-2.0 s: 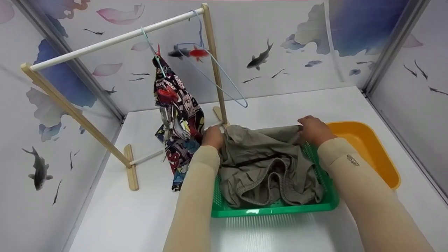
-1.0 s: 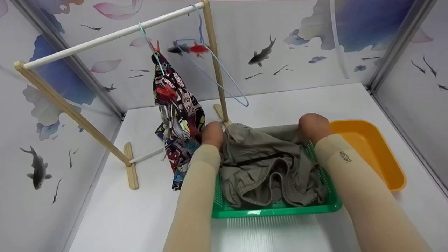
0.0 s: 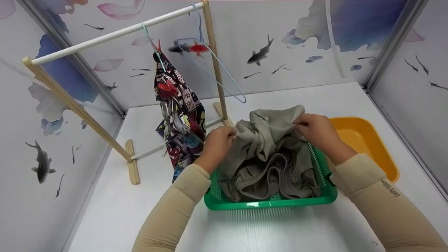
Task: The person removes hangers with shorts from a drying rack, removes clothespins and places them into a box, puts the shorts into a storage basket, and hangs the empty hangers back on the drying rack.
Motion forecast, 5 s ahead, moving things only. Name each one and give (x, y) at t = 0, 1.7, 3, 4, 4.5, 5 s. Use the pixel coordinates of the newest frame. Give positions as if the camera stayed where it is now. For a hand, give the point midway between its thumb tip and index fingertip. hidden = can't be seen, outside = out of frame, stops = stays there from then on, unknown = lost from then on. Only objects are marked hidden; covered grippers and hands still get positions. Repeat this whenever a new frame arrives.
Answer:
khaki shorts: (270, 154) (266, 167) (268, 169) stops
left hand: (239, 137) (246, 187) (244, 167) (226, 163) (212, 160) (187, 142)
right hand: (297, 126) (275, 182) (282, 161) (316, 162) (324, 168) (324, 173)

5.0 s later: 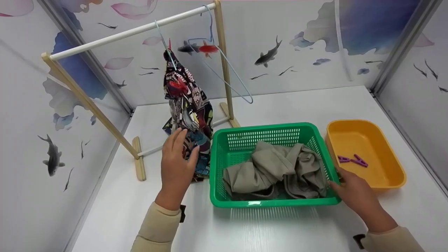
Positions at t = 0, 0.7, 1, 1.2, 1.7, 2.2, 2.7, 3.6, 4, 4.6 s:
colorful comic-print shorts: (189, 118) (189, 118) (189, 118) (192, 121) (191, 120) (191, 120) (191, 119) (187, 114) (184, 111) (181, 105)
mint green hanger: (170, 53) (170, 53) (170, 53) (170, 54) (169, 54) (170, 54) (171, 54) (158, 54) (156, 55) (153, 56)
red clothespin: (169, 44) (169, 44) (169, 44) (169, 44) (169, 44) (169, 43) (172, 40) (156, 35) (153, 33) (150, 25)
left hand: (196, 139) (186, 112) (187, 104) (187, 103) (191, 103) (192, 103) (191, 103) (183, 101) (179, 104) (179, 108)

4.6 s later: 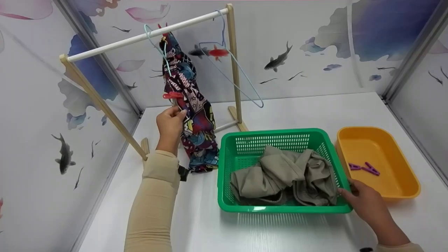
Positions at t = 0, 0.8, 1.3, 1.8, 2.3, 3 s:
colorful comic-print shorts: (192, 109) (188, 106) (191, 112) (184, 111) (185, 117) hidden
mint green hanger: (166, 59) (165, 68) (167, 77) (152, 83) (148, 95) hidden
red clothespin: (164, 29) (167, 29) (185, 42) (171, 41) (176, 49) hidden
left hand: (189, 110) (182, 121) (169, 132) (158, 138) (150, 146) unknown

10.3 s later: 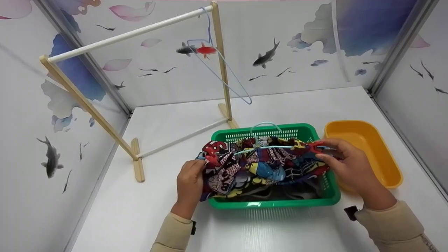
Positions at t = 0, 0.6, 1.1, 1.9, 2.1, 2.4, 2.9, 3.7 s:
red clothespin: (316, 147) (317, 148) (317, 147) (318, 147) (316, 148) (321, 146) (334, 136) (350, 128)
right hand: (319, 150) (321, 150) (324, 149) (325, 150) (327, 149) (330, 147) (341, 137) (345, 130)

